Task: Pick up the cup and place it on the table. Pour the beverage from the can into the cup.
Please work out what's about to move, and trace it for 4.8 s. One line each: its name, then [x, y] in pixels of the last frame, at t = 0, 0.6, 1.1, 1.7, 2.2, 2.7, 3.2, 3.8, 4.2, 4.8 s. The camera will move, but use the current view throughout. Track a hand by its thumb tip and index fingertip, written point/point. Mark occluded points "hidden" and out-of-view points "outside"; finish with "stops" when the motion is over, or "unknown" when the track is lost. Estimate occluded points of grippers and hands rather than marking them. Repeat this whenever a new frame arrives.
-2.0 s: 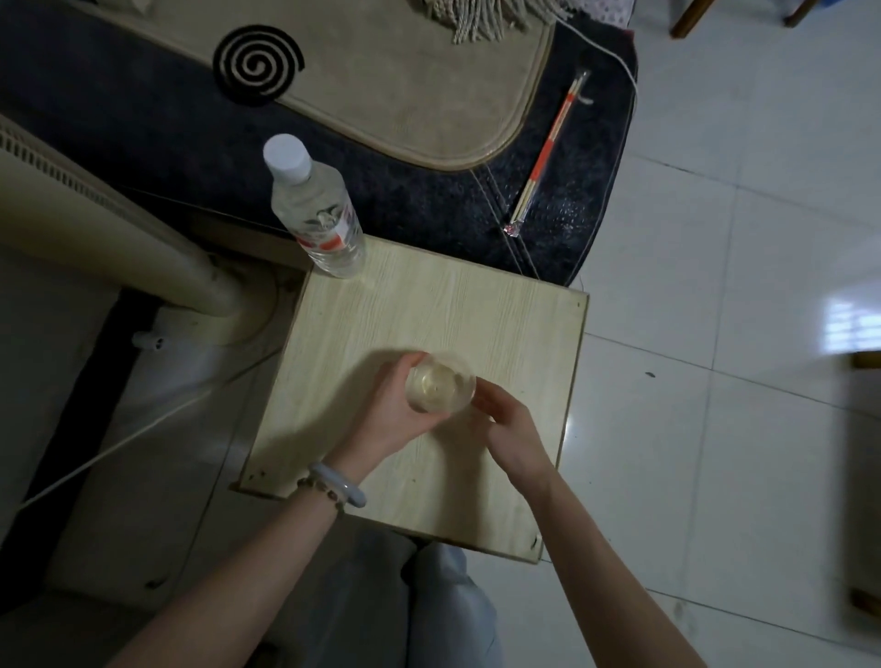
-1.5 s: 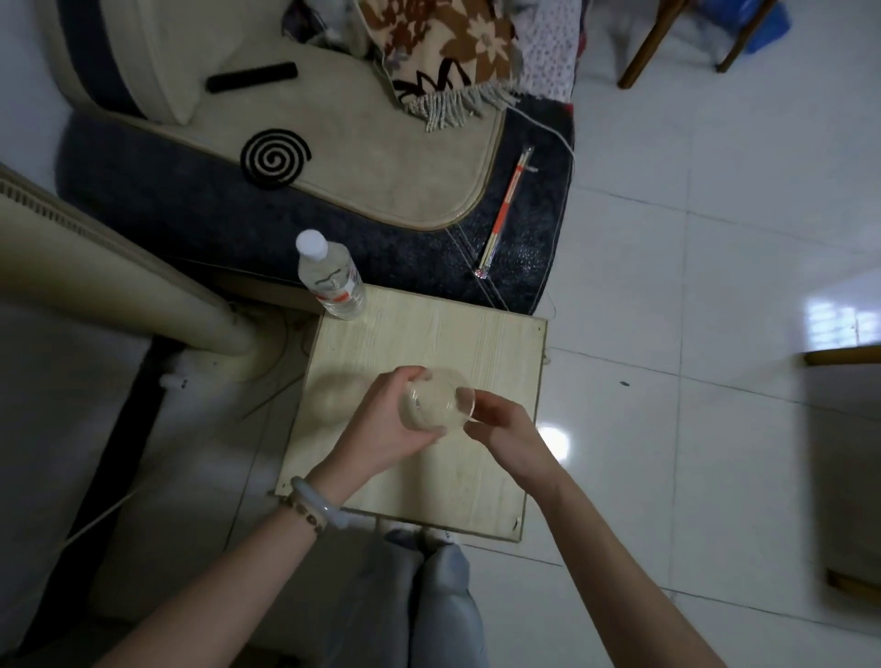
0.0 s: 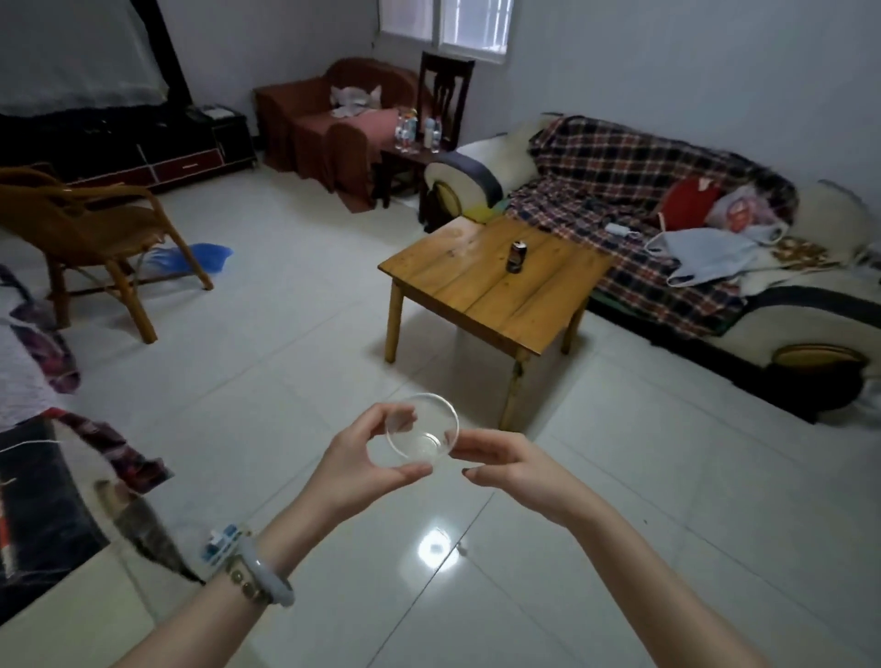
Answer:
clear plastic cup: [423, 430] [595, 324] [641, 242] [664, 202] [609, 193] [562, 200] [537, 236] [531, 251] [532, 249] [534, 243]
left hand: [433, 469]/[417, 411] [607, 344]/[595, 310] [645, 258]/[644, 230] [675, 211]/[662, 192] [620, 196]/[607, 182] [571, 202]/[557, 191] [546, 237]/[531, 234] [539, 252]/[525, 246] [540, 249]/[526, 246] [548, 259]/[535, 255]
right hand: [468, 473]/[440, 435] [619, 363]/[601, 334] [656, 268]/[645, 250] [681, 218]/[666, 205] [625, 200]/[611, 198] [576, 200]/[566, 202] [551, 232]/[539, 233] [544, 250]/[532, 251] [543, 249]/[534, 245] [545, 227]/[534, 224]

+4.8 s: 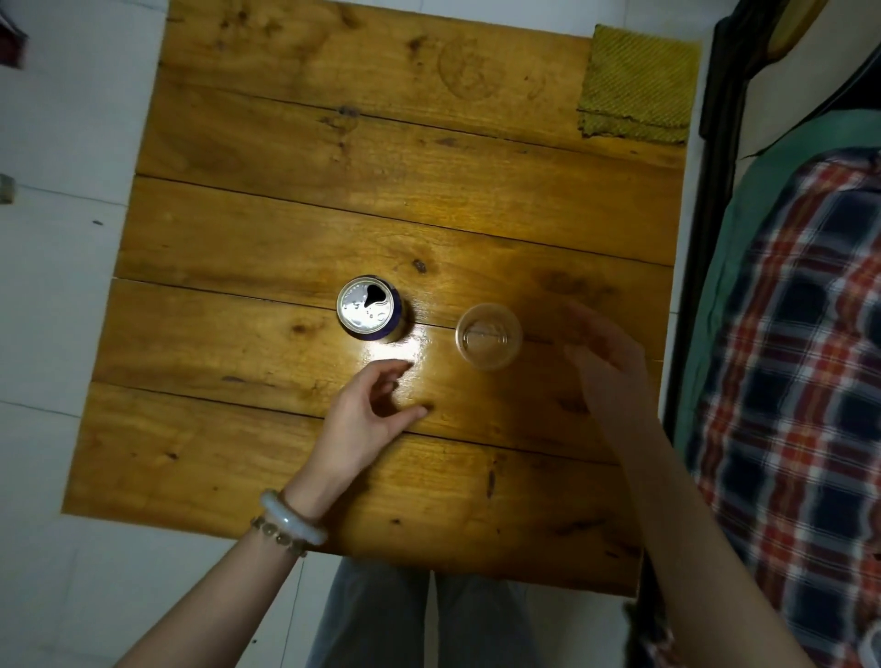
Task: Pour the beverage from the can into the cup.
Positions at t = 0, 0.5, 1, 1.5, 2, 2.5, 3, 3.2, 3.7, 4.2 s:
blue soda can: [370, 309] [370, 309] [367, 307] [362, 305] [361, 307] [420, 301] [601, 365] [592, 369] [564, 360] [551, 352]
left hand: [427, 413]/[412, 365] [368, 359]/[325, 287] [346, 382]/[337, 306] [331, 419]/[339, 331] [333, 408]/[337, 336] [305, 346]/[369, 324] [501, 390]/[544, 372] [506, 395]/[541, 380] [469, 387]/[439, 332] [501, 375]/[473, 311]
right hand: [567, 346]/[561, 297] [388, 376]/[406, 312] [399, 360]/[387, 298] [350, 359]/[366, 277] [332, 341]/[358, 276] [369, 362]/[414, 247] [555, 409]/[607, 321] [552, 411]/[598, 334] [537, 398]/[567, 328] [531, 389]/[549, 318]

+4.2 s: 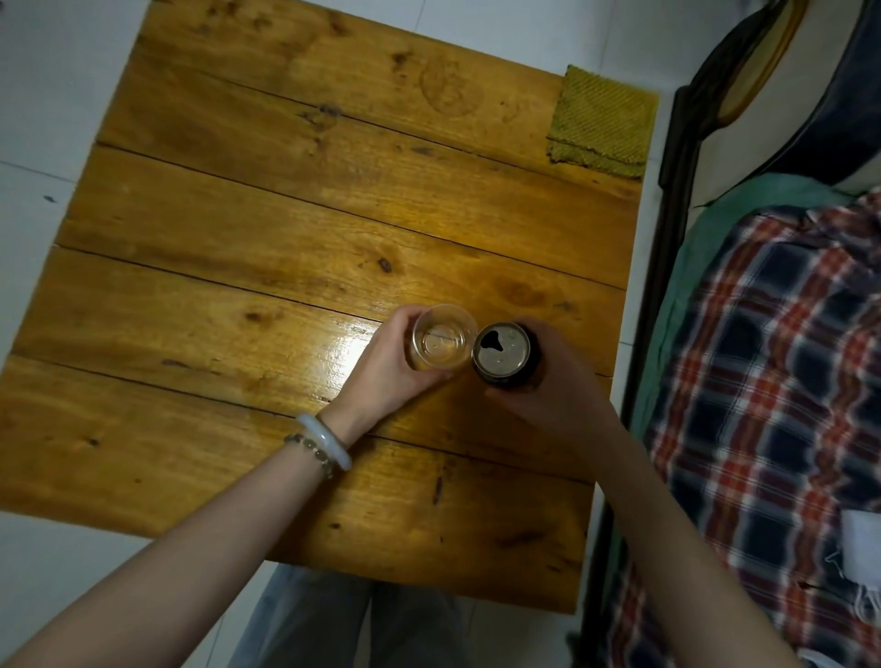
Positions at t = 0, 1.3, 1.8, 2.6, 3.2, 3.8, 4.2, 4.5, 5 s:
right hand: [483, 390]/[505, 321] [493, 395]/[503, 324] [491, 391]/[503, 322] [495, 393]/[505, 320] [490, 394]/[502, 322] [493, 391]/[504, 319] [496, 392]/[506, 316] [499, 391]/[507, 309] [503, 387]/[508, 301]

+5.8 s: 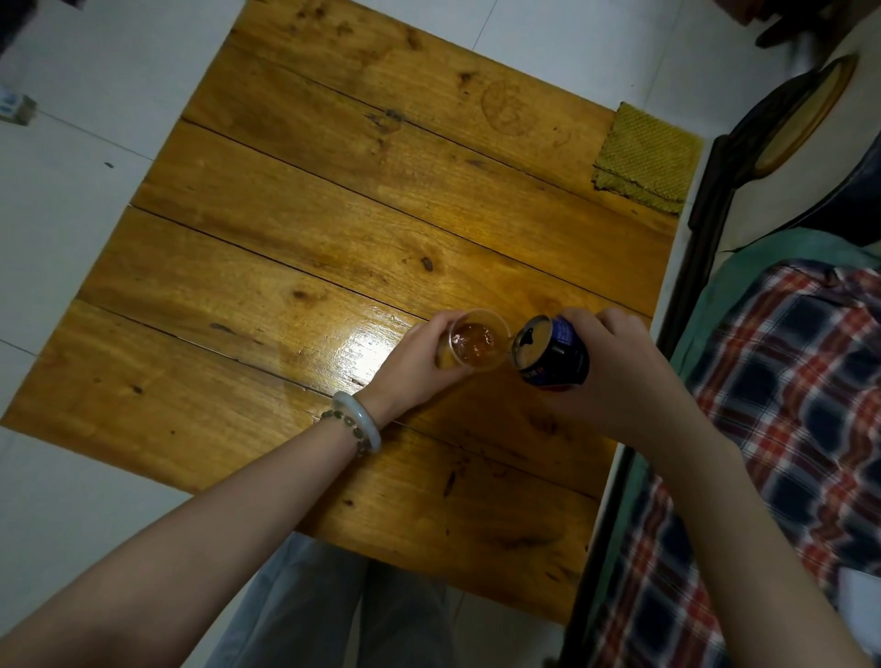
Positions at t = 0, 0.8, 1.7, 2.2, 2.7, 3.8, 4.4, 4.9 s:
left hand: [477, 369]/[466, 314] [469, 367]/[459, 319] [470, 365]/[460, 320] [468, 365]/[459, 321] [468, 364]/[459, 321] [467, 362]/[460, 319] [467, 363]/[459, 321] [459, 363]/[458, 322]
right hand: [539, 392]/[551, 311] [537, 390]/[548, 307] [542, 393]/[553, 312] [543, 393]/[552, 311] [542, 392]/[551, 311] [542, 393]/[550, 311] [537, 393]/[546, 315] [522, 401]/[541, 325]

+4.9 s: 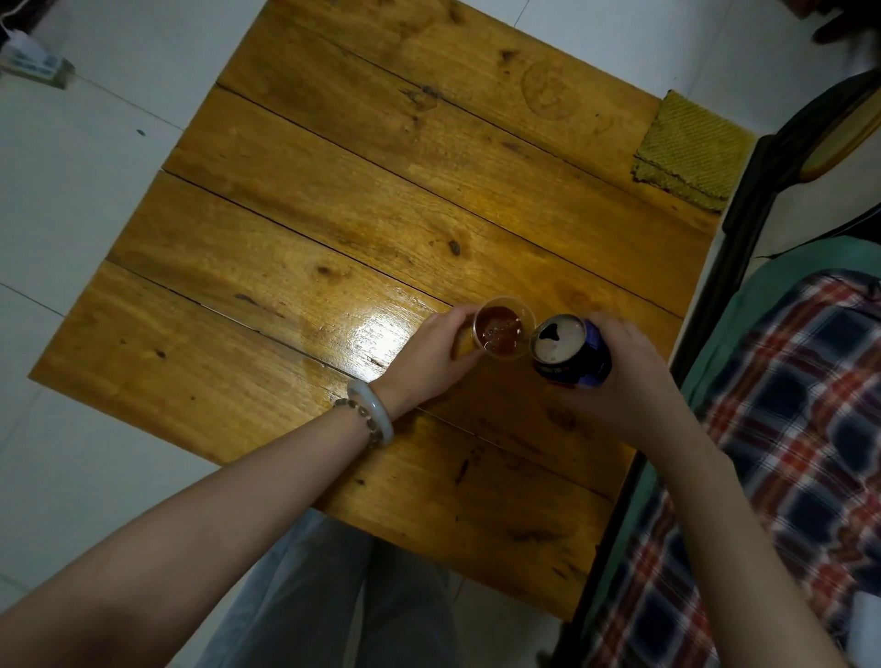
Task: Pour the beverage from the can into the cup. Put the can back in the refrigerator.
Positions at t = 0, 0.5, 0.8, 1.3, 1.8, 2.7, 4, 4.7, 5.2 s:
blue soda can: [570, 350] [509, 329] [407, 298] [365, 296] [365, 302] [245, 346] hidden hidden hidden
left hand: [481, 350]/[483, 309] [433, 369]/[433, 299] [386, 344]/[389, 266] [352, 331]/[349, 271] [377, 345]/[352, 273] [304, 428]/[229, 279] unknown
right hand: [546, 393]/[571, 317] [463, 374]/[509, 285] [376, 336]/[405, 268] [337, 331]/[372, 267] [375, 346]/[398, 287] [400, 367]/[361, 373] unknown

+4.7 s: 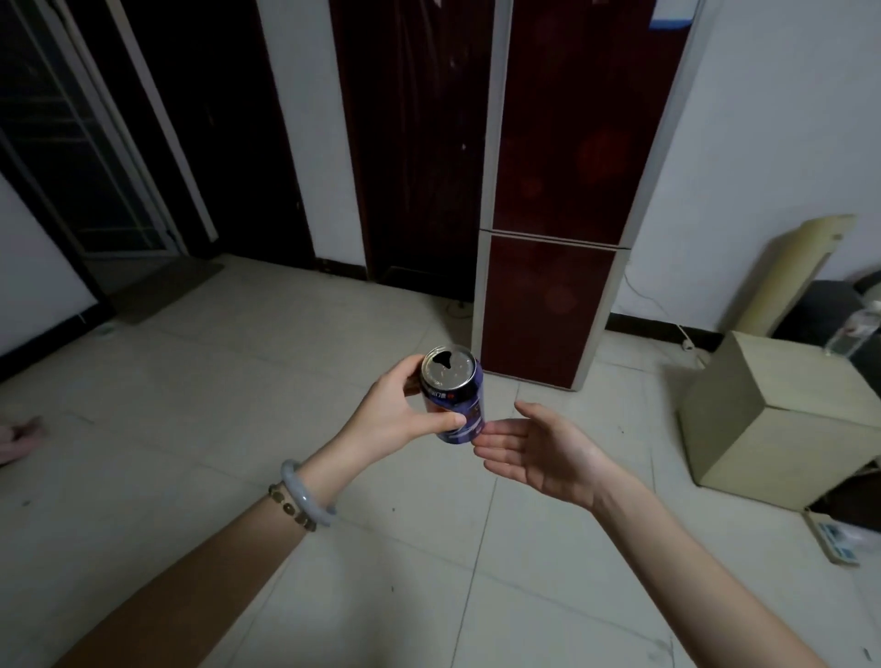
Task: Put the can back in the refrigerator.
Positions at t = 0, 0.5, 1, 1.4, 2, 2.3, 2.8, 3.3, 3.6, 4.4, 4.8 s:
blue soda can: [452, 394] [421, 287] [417, 198] [426, 182] [448, 149] [455, 145] [453, 133] [452, 130] [452, 130] [452, 132] [461, 138]
left hand: [462, 421]/[445, 365] [428, 299]/[419, 271] [418, 210]/[418, 187] [426, 193]/[426, 172] [449, 156]/[451, 143] [453, 151]/[458, 141] [449, 139]/[459, 128] [446, 132]/[460, 127] [446, 132]/[460, 128] [447, 135]/[460, 128] [454, 144]/[468, 132]
right hand: [509, 406]/[479, 433] [465, 298]/[445, 322] [449, 214]/[433, 231] [452, 195]/[438, 208] [468, 164]/[458, 175] [471, 155]/[463, 169] [460, 144]/[457, 156] [467, 132]/[474, 127] [484, 128]/[485, 121] [489, 137]/[488, 129] [484, 147]/[490, 136]

